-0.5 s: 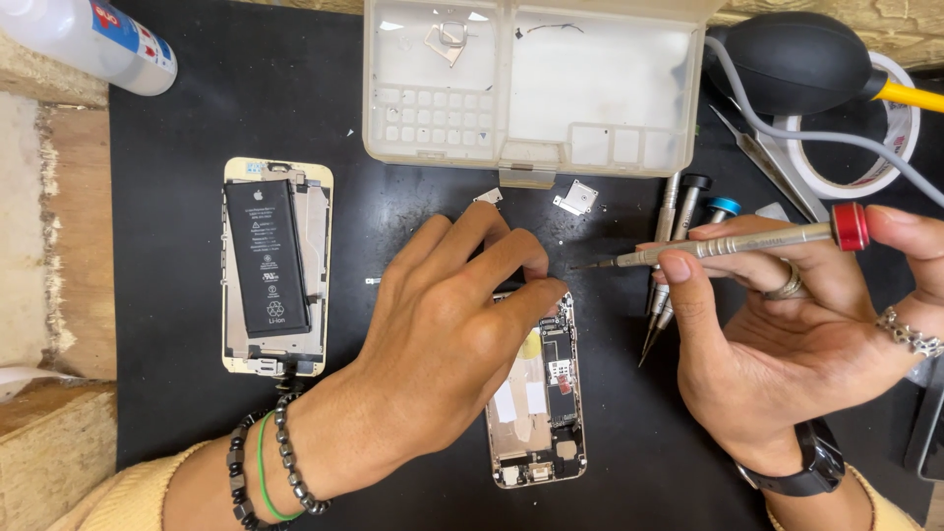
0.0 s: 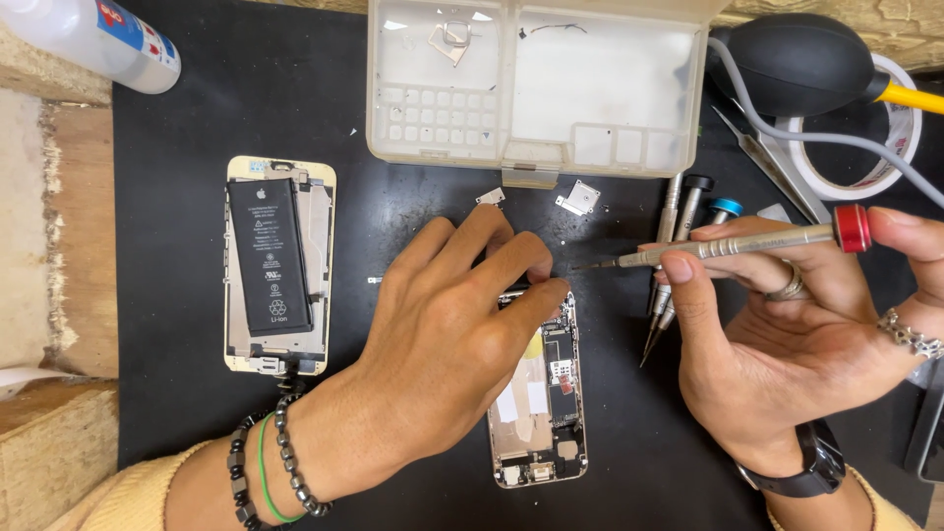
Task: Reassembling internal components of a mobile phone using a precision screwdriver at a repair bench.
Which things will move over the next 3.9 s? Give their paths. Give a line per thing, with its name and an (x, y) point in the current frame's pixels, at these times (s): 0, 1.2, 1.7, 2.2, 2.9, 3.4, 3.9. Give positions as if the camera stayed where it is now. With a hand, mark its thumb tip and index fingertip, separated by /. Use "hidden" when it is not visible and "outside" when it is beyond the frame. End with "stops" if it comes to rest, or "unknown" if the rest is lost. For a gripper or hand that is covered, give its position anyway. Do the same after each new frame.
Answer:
silver precision screwdriver with red cap: (730, 246) (733, 248) (717, 286) (562, 356) (501, 385) (484, 392) (493, 384)
left hand: (497, 283)/(537, 300) (489, 287)/(527, 307) (467, 204)/(473, 202) (317, 174)/(328, 216) (304, 191)/(331, 233) (314, 193)/(342, 228) (317, 195)/(342, 231)
right hand: (670, 234)/(879, 211) (676, 236)/(890, 213) (661, 267)/(871, 265) (528, 335)/(674, 341) (467, 385)/(567, 361) (446, 393)/(545, 371) (461, 388)/(556, 370)

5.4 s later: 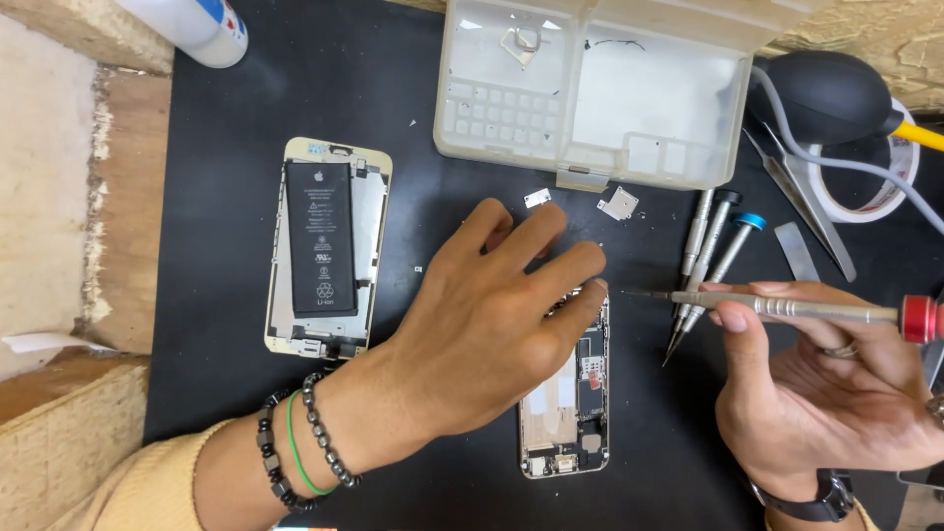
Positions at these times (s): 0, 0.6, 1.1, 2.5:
silver precision screwdriver with red cap: (782, 307) (754, 314) (745, 317) (741, 336)
left hand: (555, 262)/(561, 298) (555, 265)/(576, 287) (568, 265)/(557, 311) (568, 273)/(546, 312)
right hand: (725, 282)/(766, 321) (697, 298)/(943, 309) (677, 296)/(919, 313) (687, 300)/(693, 293)

